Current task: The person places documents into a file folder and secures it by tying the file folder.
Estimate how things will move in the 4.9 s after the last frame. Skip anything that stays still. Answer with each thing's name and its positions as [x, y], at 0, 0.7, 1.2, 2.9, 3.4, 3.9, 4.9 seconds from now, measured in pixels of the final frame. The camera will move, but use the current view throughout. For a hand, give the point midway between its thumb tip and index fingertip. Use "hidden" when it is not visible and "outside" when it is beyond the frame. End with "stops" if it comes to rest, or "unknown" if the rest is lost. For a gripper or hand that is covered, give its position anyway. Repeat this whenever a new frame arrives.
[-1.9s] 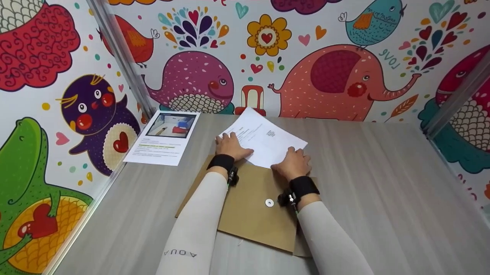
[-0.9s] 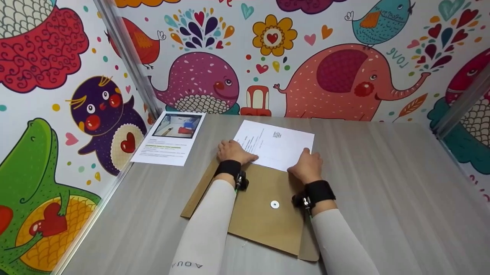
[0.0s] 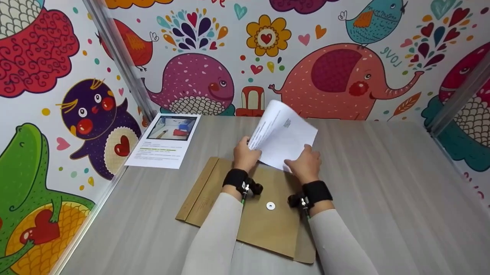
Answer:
white text document: [282, 137] [284, 137] [294, 155] [297, 121] [279, 127] [285, 144] [340, 137]
left hand: [255, 148] [248, 145] [258, 153] [258, 137] [239, 131] [244, 137] [290, 180]
right hand: [296, 156] [340, 128] [321, 138] [320, 132] [337, 128] [322, 148] [366, 144]

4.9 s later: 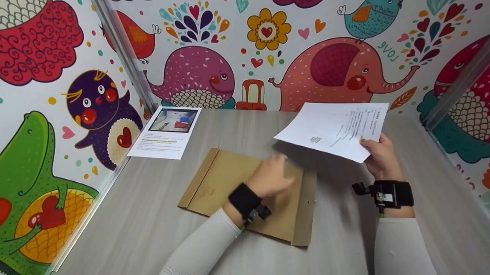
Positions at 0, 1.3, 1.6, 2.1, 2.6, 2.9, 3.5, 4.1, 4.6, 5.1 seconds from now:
white text document: [337, 128] [340, 125] [338, 126] [337, 139] [328, 150] [323, 153] [306, 154] [291, 159] [294, 160] hidden
brown string-tie file folder: [247, 194] [246, 187] [237, 177] [228, 167] [227, 166] [227, 166] [233, 166] [239, 166] [239, 165] [249, 168]
left hand: [288, 170] [291, 198] [284, 181] [273, 153] [271, 149] [270, 149] [276, 150] [284, 152] [284, 150] [295, 156]
right hand: [362, 135] [369, 134] [367, 133] [372, 140] [362, 147] [356, 151] [336, 151] [305, 154] [306, 158] [289, 164]

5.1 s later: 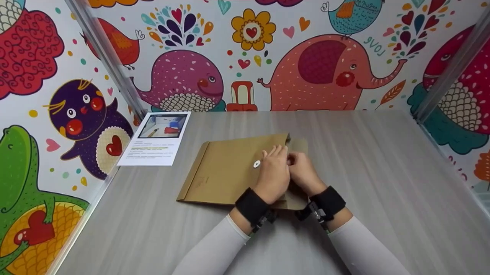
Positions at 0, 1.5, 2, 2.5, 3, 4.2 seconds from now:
printed sheet with color photo: [155, 137] [155, 137] [155, 137] [155, 137] [155, 137] [177, 152]
brown string-tie file folder: [240, 171] [253, 178] stops
left hand: [285, 157] [298, 164] [287, 155] [267, 146] [209, 144] [173, 175]
right hand: [280, 165] [324, 147] [311, 145] [294, 153] [274, 165] [219, 185]

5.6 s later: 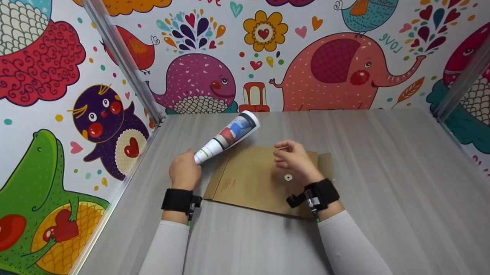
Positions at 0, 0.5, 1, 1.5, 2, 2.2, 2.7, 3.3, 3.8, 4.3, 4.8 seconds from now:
printed sheet with color photo: [225, 139] [275, 153] [284, 168] [285, 177] [300, 169] [320, 150] [352, 135] [355, 131] [350, 137] [333, 148] [331, 149]
brown string-tie file folder: [268, 180] [268, 180] [268, 180] [268, 180] [268, 180] [268, 180] [268, 180] [262, 175] [243, 164] [239, 162] [239, 162]
left hand: [196, 165] [233, 169] [244, 173] [254, 187] [262, 176] [271, 175] [314, 183] [309, 175] [284, 159] [274, 152] [276, 152]
right hand: [275, 153] [315, 140] [314, 153] [321, 159] [341, 150] [367, 139] [403, 137] [405, 134] [401, 132] [383, 139] [378, 143]

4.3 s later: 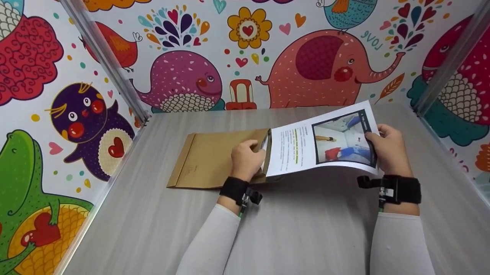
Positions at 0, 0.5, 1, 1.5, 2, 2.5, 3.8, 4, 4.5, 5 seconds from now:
printed sheet with color photo: [316, 143] [314, 144] [313, 142] [305, 143] [279, 149] [284, 156] [290, 156] [289, 150] [290, 156] [291, 163]
brown string-tie file folder: [225, 160] [225, 159] [225, 159] [225, 159] [231, 160] [234, 161] [241, 163] [243, 163] [242, 163] [235, 168]
left hand: [260, 149] [262, 149] [262, 149] [262, 148] [269, 151] [273, 152] [280, 154] [282, 155] [282, 155] [279, 173]
right hand: [365, 133] [360, 137] [358, 138] [351, 136] [317, 140] [304, 148] [302, 152] [300, 153] [303, 153] [308, 155]

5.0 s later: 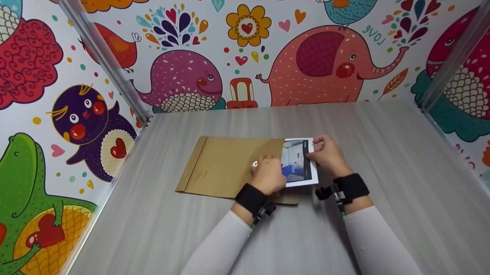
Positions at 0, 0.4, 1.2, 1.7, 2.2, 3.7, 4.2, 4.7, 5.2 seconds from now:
printed sheet with color photo: [292, 162] [279, 162] [281, 154] [287, 144] hidden hidden hidden hidden hidden
brown string-tie file folder: [236, 167] [226, 161] [233, 156] [243, 161] [237, 160] [239, 162] [263, 169] stops
left hand: [280, 172] [260, 155] [268, 146] [278, 151] [278, 157] [272, 175] [286, 182] stops
right hand: [310, 154] [298, 156] [291, 152] [287, 161] [303, 153] [296, 180] [317, 161] [302, 166] [297, 170]

